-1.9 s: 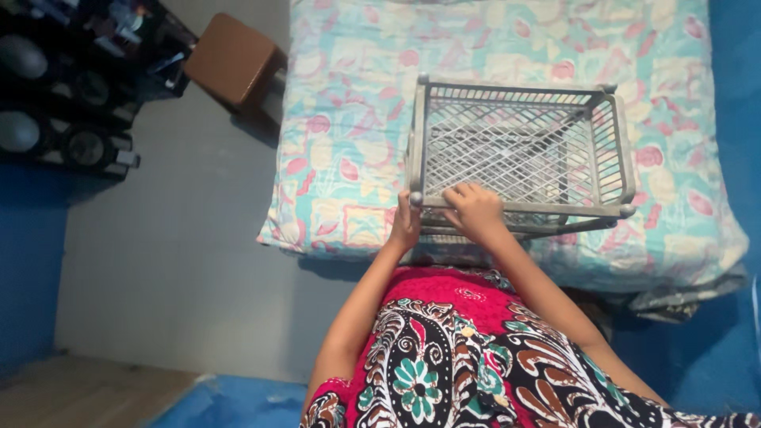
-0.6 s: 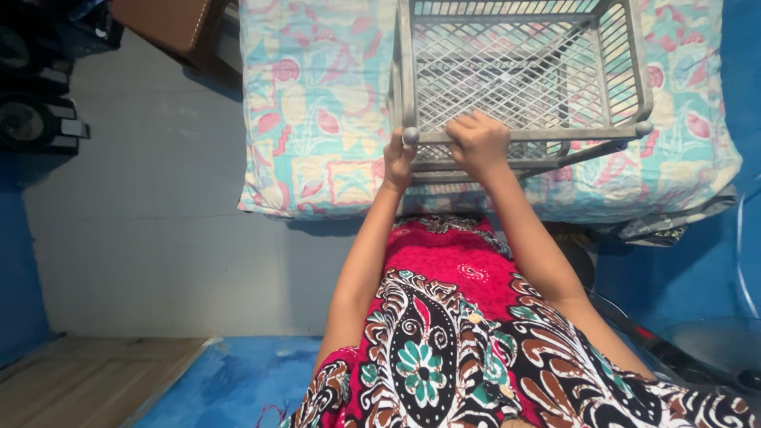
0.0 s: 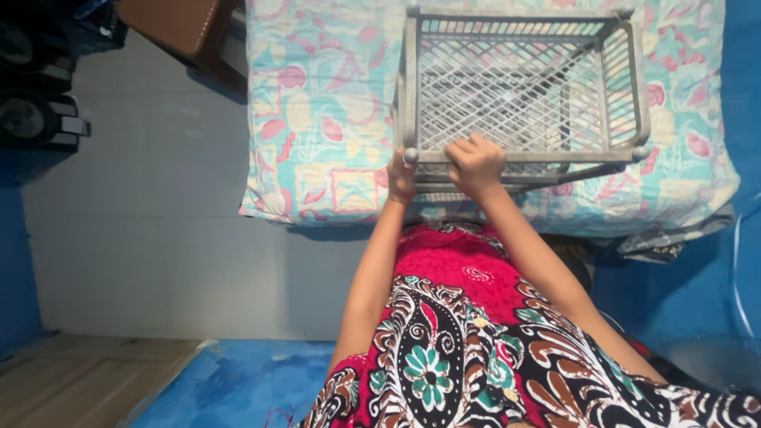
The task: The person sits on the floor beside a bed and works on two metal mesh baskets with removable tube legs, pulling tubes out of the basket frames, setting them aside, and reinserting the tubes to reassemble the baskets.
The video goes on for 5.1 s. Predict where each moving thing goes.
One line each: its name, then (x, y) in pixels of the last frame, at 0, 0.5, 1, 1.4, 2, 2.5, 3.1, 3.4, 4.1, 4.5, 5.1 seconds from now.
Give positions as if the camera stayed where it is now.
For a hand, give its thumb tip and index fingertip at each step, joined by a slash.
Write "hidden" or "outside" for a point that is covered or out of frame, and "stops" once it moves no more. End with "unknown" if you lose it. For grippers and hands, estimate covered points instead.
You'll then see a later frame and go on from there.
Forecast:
grey mesh basket with corner knobs: (521, 89) (529, 90) (534, 81) (517, 84) (499, 127) (523, 125) (540, 145) (528, 141) (526, 123) (513, 126) (493, 145)
grey two-tier mesh basket rack: (485, 131) (490, 129) (492, 124) (489, 126) (481, 154) (499, 153) (501, 160) (490, 157) (486, 150) (498, 146) (490, 163)
left hand: (412, 154)/(413, 141) (415, 161)/(421, 156) (420, 160)/(421, 144) (426, 161)/(408, 144) (419, 196)/(412, 196) (378, 116)/(366, 92) (425, 70)/(434, 42) (408, 74)/(410, 45) (401, 37)/(408, 25) (510, 18)/outside (552, 68)/(518, 72)
right hand: (453, 162)/(453, 157) (462, 160)/(462, 154) (462, 161)/(465, 140) (565, 154)/(578, 155) (551, 188)/(542, 195) (687, 150)/(707, 132) (410, 102)/(427, 71) (398, 107)/(410, 82) (506, 87)/(506, 62) (648, 53)/(638, 35) (597, 52)/(594, 34)

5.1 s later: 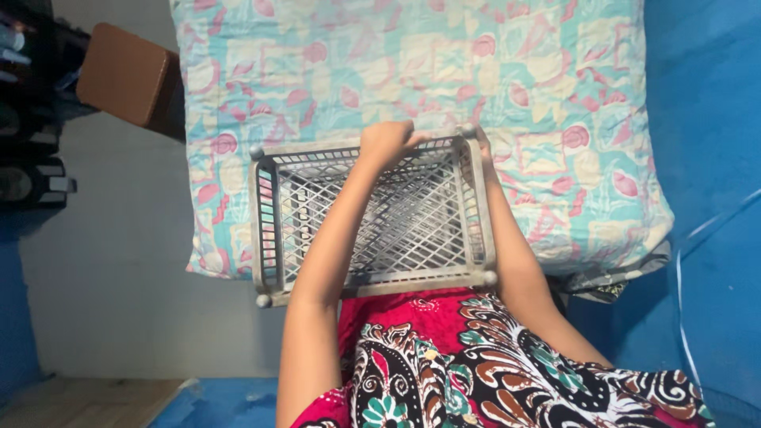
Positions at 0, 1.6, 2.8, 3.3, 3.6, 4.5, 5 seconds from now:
grey mesh basket with corner knobs: (373, 216) (185, 194) (230, 227) (216, 225) stops
grey tube with purple ends: hidden (282, 175) (282, 175) (282, 175) (304, 165) (301, 172) (269, 175)
left hand: (429, 137)/(405, 139) (85, 228)/(2, 256) (220, 269)/(194, 282) (303, 185)/(268, 167) (333, 203)/(310, 170) (331, 206)/(311, 173) (288, 192)/(260, 183)
right hand: (464, 123)/(461, 106) (277, 129)/(261, 108) (254, 196)/(246, 156) (263, 172)/(263, 142) (278, 165)/(294, 140) (280, 181)/(297, 178) (254, 148)/(264, 160)

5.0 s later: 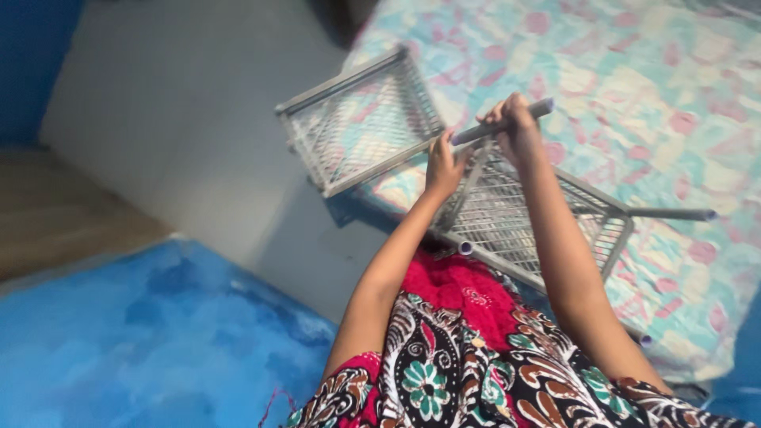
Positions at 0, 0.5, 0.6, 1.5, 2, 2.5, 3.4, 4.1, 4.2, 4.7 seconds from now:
grey tube with purple ends: (503, 122) (394, 129) (394, 135) (404, 152) stops
grey tube with purple ends: (452, 243) (452, 243) (452, 243) (452, 243) (457, 252) (464, 251) (415, 151) (399, 143) stops
left hand: (475, 144)/(454, 117) (388, 158)/(381, 154) (381, 156)/(375, 155) (429, 181)/(429, 171) (450, 224)/(453, 212) (450, 222)/(454, 211) (398, 163)/(398, 155) (379, 156)/(379, 150) (380, 156)/(379, 146) (508, 213)/(514, 166)
right hand: (512, 88)/(504, 105) (430, 133)/(430, 125) (436, 143)/(433, 138) (475, 241)/(466, 218) (445, 239)/(445, 236) (438, 225)/(442, 236) (452, 146)/(460, 133) (469, 209)/(470, 204) (470, 212)/(472, 207) (559, 278)/(585, 299)

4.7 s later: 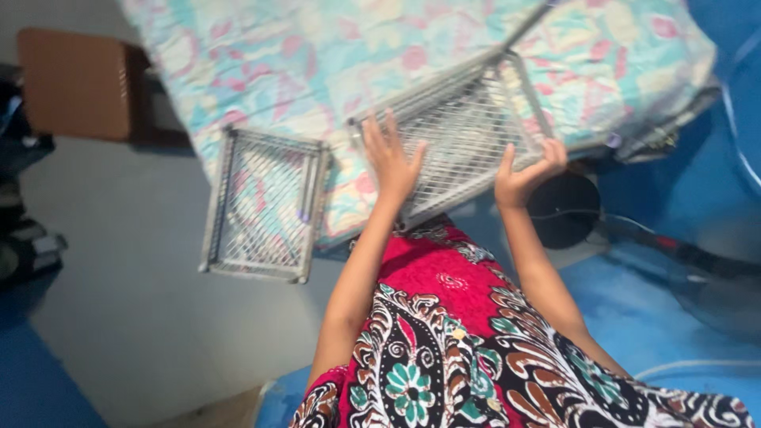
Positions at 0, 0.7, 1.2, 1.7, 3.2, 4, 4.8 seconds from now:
grey tube with purple ends: (589, 145) (577, 150) (570, 147) (509, 121) (300, 183) stops
grey tube with purple ends: (529, 24) (529, 24) (529, 24) (529, 24) (529, 24) (537, 18) (521, 56)
left hand: (425, 144)/(387, 110) (505, 174)/(473, 137) (508, 169)/(470, 133) (481, 162)/(472, 145) (315, 163)/(288, 155) (490, 143)/(456, 99) (479, 125)/(443, 101)
right hand: (511, 144)/(543, 142) (561, 122)/(564, 137) (545, 128)/(547, 150) (511, 108)/(502, 116) (408, 168)/(406, 141) (513, 3)/(516, 5) (510, 32)/(518, 52)

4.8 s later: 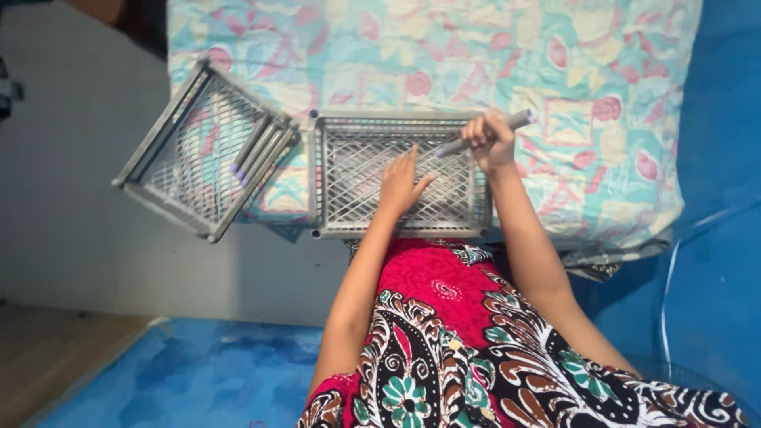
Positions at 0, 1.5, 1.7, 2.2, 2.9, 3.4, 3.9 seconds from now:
grey two-tier mesh basket rack: (402, 175) (408, 173) (408, 173) (410, 172) (405, 171) (407, 167) (407, 159)
grey tube with purple ends: (484, 134) (244, 138) (249, 138) (240, 141) stops
left hand: (438, 177)/(417, 139) (243, 159)/(237, 143) (260, 163)/(251, 146) (347, 233)/(345, 205) (344, 208)/(329, 192) (338, 202)/(333, 184) (333, 189)/(333, 179)
right hand: (488, 108)/(491, 130) (338, 205)/(346, 172) (337, 211)/(344, 178) (358, 239)/(356, 209) (346, 225)/(350, 210) (344, 216)/(348, 199) (345, 203)/(351, 188)

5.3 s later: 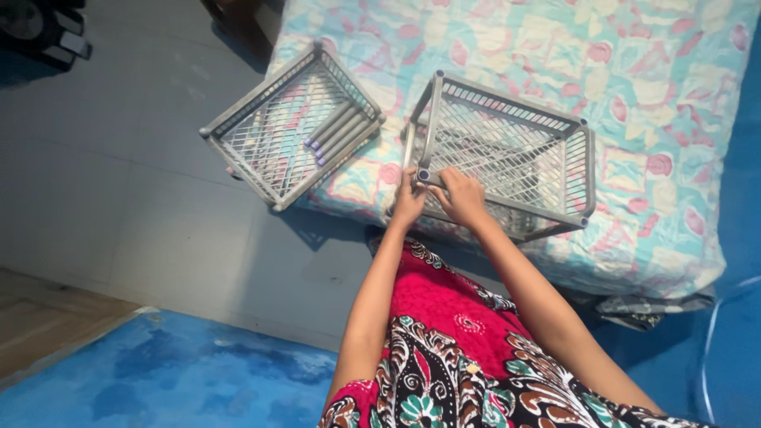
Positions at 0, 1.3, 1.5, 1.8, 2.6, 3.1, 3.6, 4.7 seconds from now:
grey two-tier mesh basket rack: (504, 157) (494, 161) (493, 165) (494, 165) (493, 175) (494, 183) (494, 182) (480, 172)
left hand: (430, 178)/(421, 158) (426, 203)/(422, 193) (423, 206)/(421, 201) (423, 205)/(419, 198) (423, 128)/(423, 96) (435, 131)/(444, 117) (428, 128)/(437, 111) (511, 250)/(519, 234)
right hand: (428, 187)/(437, 174) (410, 210)/(406, 193) (408, 217)/(405, 202) (411, 216)/(413, 202) (407, 105)/(431, 101) (414, 117)/(430, 119) (416, 110)/(437, 112) (530, 243)/(546, 225)

